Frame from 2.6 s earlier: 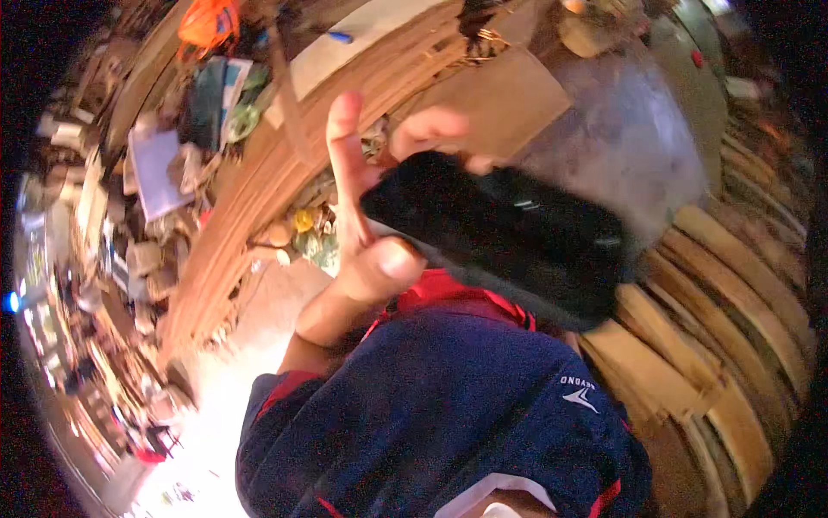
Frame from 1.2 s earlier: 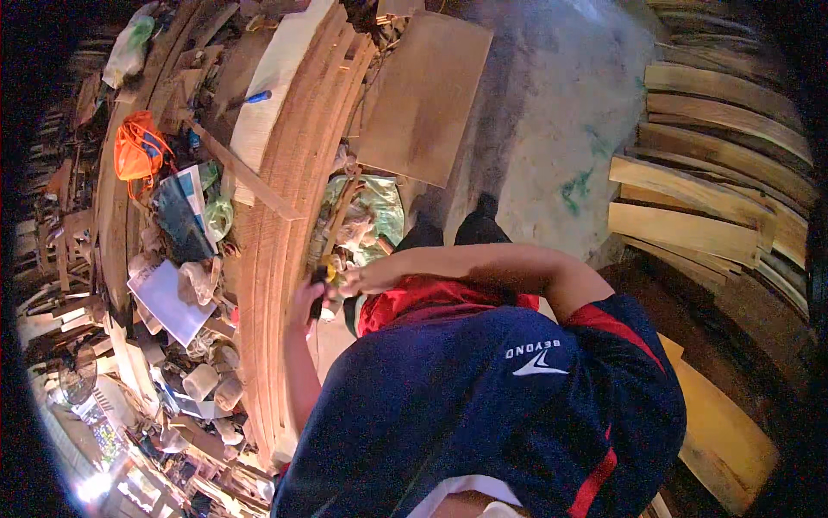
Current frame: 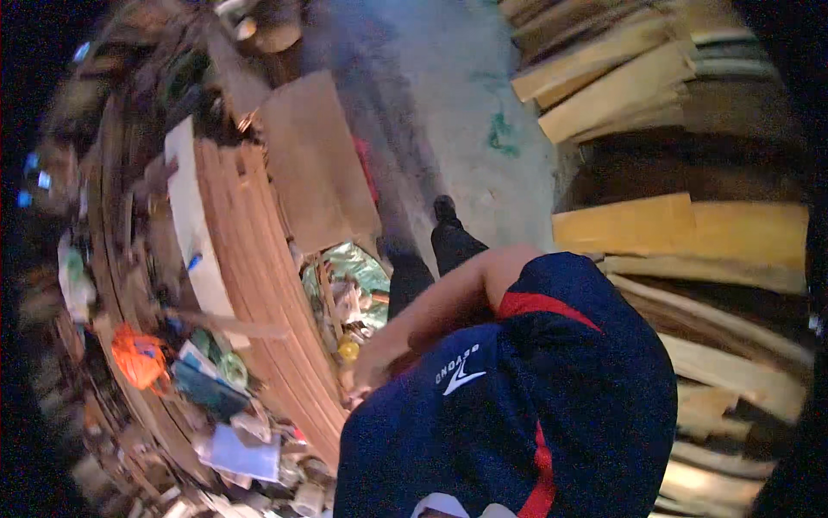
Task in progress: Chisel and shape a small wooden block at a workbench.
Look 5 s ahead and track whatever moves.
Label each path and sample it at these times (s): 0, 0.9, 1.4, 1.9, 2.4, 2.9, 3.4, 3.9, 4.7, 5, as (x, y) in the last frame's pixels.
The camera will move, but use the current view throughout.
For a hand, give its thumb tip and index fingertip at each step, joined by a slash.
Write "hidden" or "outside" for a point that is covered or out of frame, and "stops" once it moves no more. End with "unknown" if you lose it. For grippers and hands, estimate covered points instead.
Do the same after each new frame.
short yellow-orange wooden plank: (624, 225) (624, 225) (624, 225) (647, 217) (641, 213) (630, 215) (630, 225) (627, 232) (618, 262) (638, 198)
left hand: (372, 368)/(369, 355) (445, 295)/(449, 280) (475, 242)/(479, 233) (576, 152)/(578, 146) (624, 157)/(626, 155) (635, 224)/(633, 222) (628, 216)/(623, 213) (613, 210)/(607, 202) (656, 287)/(652, 283) (665, 102)/(657, 98)
right hand: (366, 416)/(360, 406) (503, 276)/(489, 269) (604, 260)/(605, 259) (665, 219)/(675, 219) (648, 220)/(651, 228) (631, 237)/(628, 241) (638, 222)/(633, 225) (620, 209)/(619, 209) (588, 276)/(578, 265) (609, 272)/(610, 266)

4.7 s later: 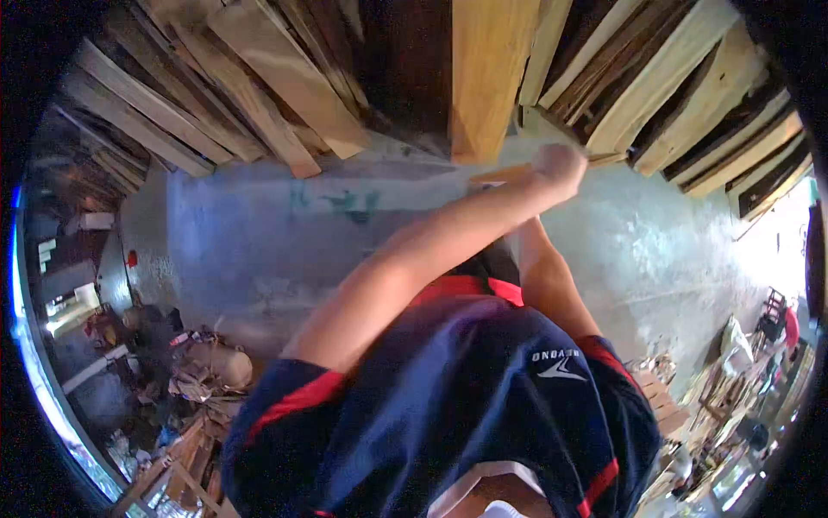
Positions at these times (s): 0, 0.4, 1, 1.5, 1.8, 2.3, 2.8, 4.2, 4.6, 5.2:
short yellow-orange wooden plank: (524, 171) (417, 197) (461, 228) (452, 188) (468, 173) (539, 211) (544, 150) (541, 63) (544, 40) (544, 40)
left hand: (572, 167)/(566, 164) (251, 200)/(257, 178) (256, 289)/(265, 288) (308, 302)/(312, 299) (329, 297)/(329, 292) (342, 243)/(344, 253) (292, 105)/(287, 119) (502, 60)/(492, 56) (514, 60)/(514, 59) (532, 168)/(529, 169)
right hand: (531, 193)/(514, 198) (524, 216)/(521, 195) (479, 214)/(455, 201) (474, 185)/(432, 175) (496, 196)/(465, 168) (605, 199)/(592, 170) (599, 208)/(583, 182) (608, 215)/(594, 218) (603, 179)/(595, 182) (558, 164)/(556, 167)

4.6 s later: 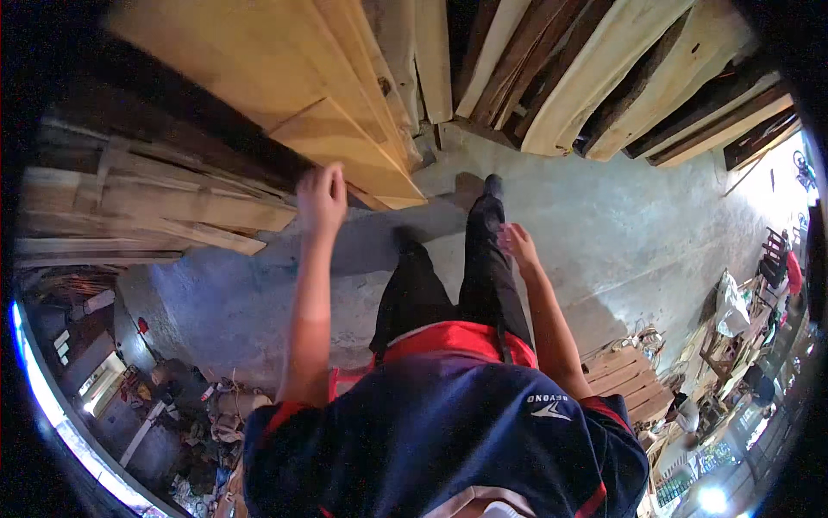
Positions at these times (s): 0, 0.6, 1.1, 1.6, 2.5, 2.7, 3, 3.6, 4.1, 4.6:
small square wooden block: (428, 140) (428, 140) (437, 142) (462, 124) (435, 119) (393, 162) (298, 146) (277, 13) (287, 22) (280, 114)
left hand: (339, 172)/(339, 169) (448, 194)/(447, 195) (459, 154)/(436, 144) (461, 147)/(468, 148) (449, 151)/(382, 117) (358, 194)/(326, 173) (337, 287)/(329, 275) (371, 283)/(375, 271) (343, 288)/(349, 272) (355, 294)/(359, 281)
right hand: (508, 224)/(501, 225) (461, 206)/(462, 205) (483, 183)/(478, 185) (489, 187)/(493, 185) (463, 131)/(431, 116) (428, 142)/(410, 141) (355, 157)/(315, 133) (330, 20)/(278, 21) (341, 33)/(291, 30) (341, 119)/(289, 102)

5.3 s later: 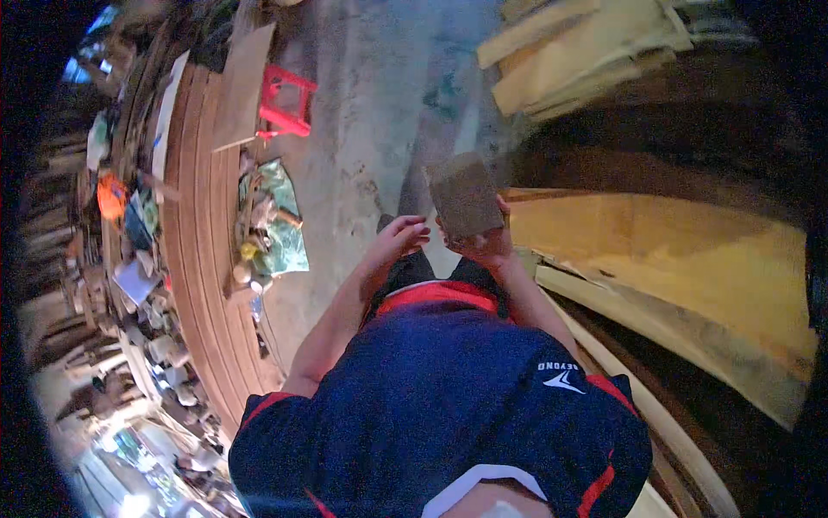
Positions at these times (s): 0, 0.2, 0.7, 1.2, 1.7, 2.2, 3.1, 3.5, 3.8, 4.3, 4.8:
small square wooden block: (463, 196) (409, 189) (264, 186) (211, 150) (162, 157) (239, 109) (194, 104) (201, 100) (217, 94) (225, 92) (227, 98)
wide brown rectangular board: (243, 88) (243, 88) (243, 88) (243, 88) (243, 88) (243, 88) (235, 98) (233, 100) (235, 96) (236, 93) (221, 101)
red plastic stool: (286, 102) (286, 102) (286, 102) (286, 102) hidden hidden hidden hidden hidden (231, 128) (225, 125)
left hand: (418, 224)/(423, 220) (391, 221)/(398, 215) (257, 206)/(265, 201) (208, 166)/(215, 166) (160, 161)/(164, 163) (163, 214)/(165, 222) (244, 158)/(249, 163) (232, 155)/(237, 164) (242, 154)/(246, 162) (277, 158)/(281, 166) (275, 168)/(277, 176)
right hand: (502, 196)/(452, 192) (446, 182)/(402, 191) (383, 150)/(387, 161) (268, 95)/(279, 103) (163, 144)/(171, 153) (236, 107)/(248, 106) (192, 95)/(199, 95) (198, 92)/(206, 93) (215, 85)/(222, 86) (224, 83)/(229, 85) (225, 89)/(231, 90)

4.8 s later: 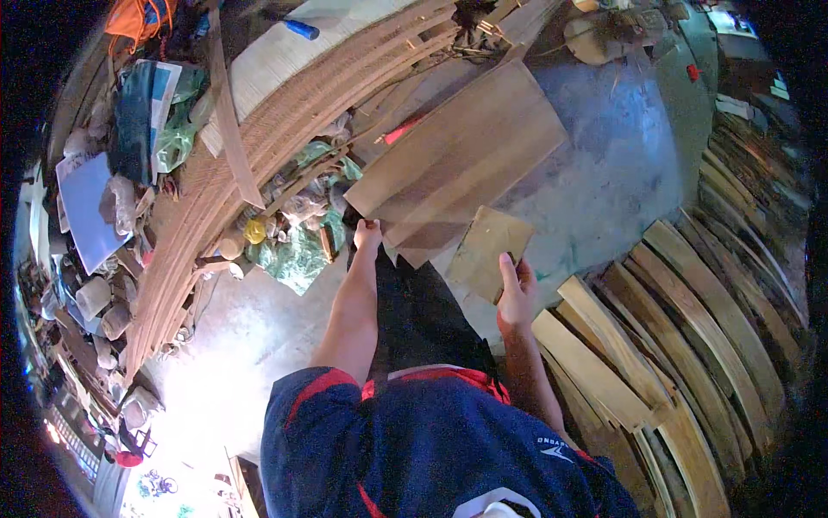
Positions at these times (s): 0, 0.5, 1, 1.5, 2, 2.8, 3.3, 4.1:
small square wooden block: (489, 254) (480, 238) (450, 214) (472, 224) (475, 169) (477, 13) (458, 0) outside
wide brown rectangular board: (459, 155) (482, 161) (394, 214) stops
red plastic stool: (402, 131) (431, 127) (424, 90) stops
left hand: (377, 218)/(370, 224) (402, 211)/(398, 217) (279, 265)/(284, 264) (260, 224)/(269, 224) (223, 206)/(232, 205) (373, 135)/(333, 132) outside/(414, 5) outside
right hand: (506, 257)/(502, 249) (498, 239)/(494, 234) (466, 208)/(473, 213) (470, 222)/(475, 226) (467, 154)/(492, 160) (496, 15)/(488, 17) outside/(468, 11) (528, 34)/(520, 29)

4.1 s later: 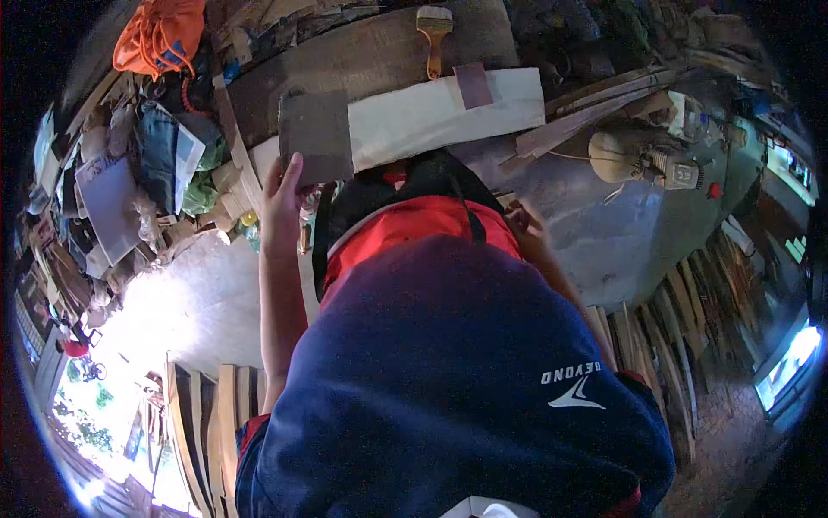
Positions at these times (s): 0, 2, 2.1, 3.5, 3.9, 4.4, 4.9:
small square wooden block: (316, 137) (338, 191) (339, 196) (318, 236) (309, 270) (322, 268) (295, 270)
left hand: (295, 156)/(302, 151) (329, 213)/(323, 203) (330, 219)/(325, 209) (313, 258)/(315, 246) (309, 298)/(304, 282) (316, 296)/(313, 281) (294, 300)/(288, 282)
right hand: (502, 223)/(505, 204) (484, 172)/(498, 168) (481, 174)/(499, 167) (364, 221)/(375, 199) (345, 224)/(354, 220) (403, 206)/(409, 194) (501, 190)/(495, 191)

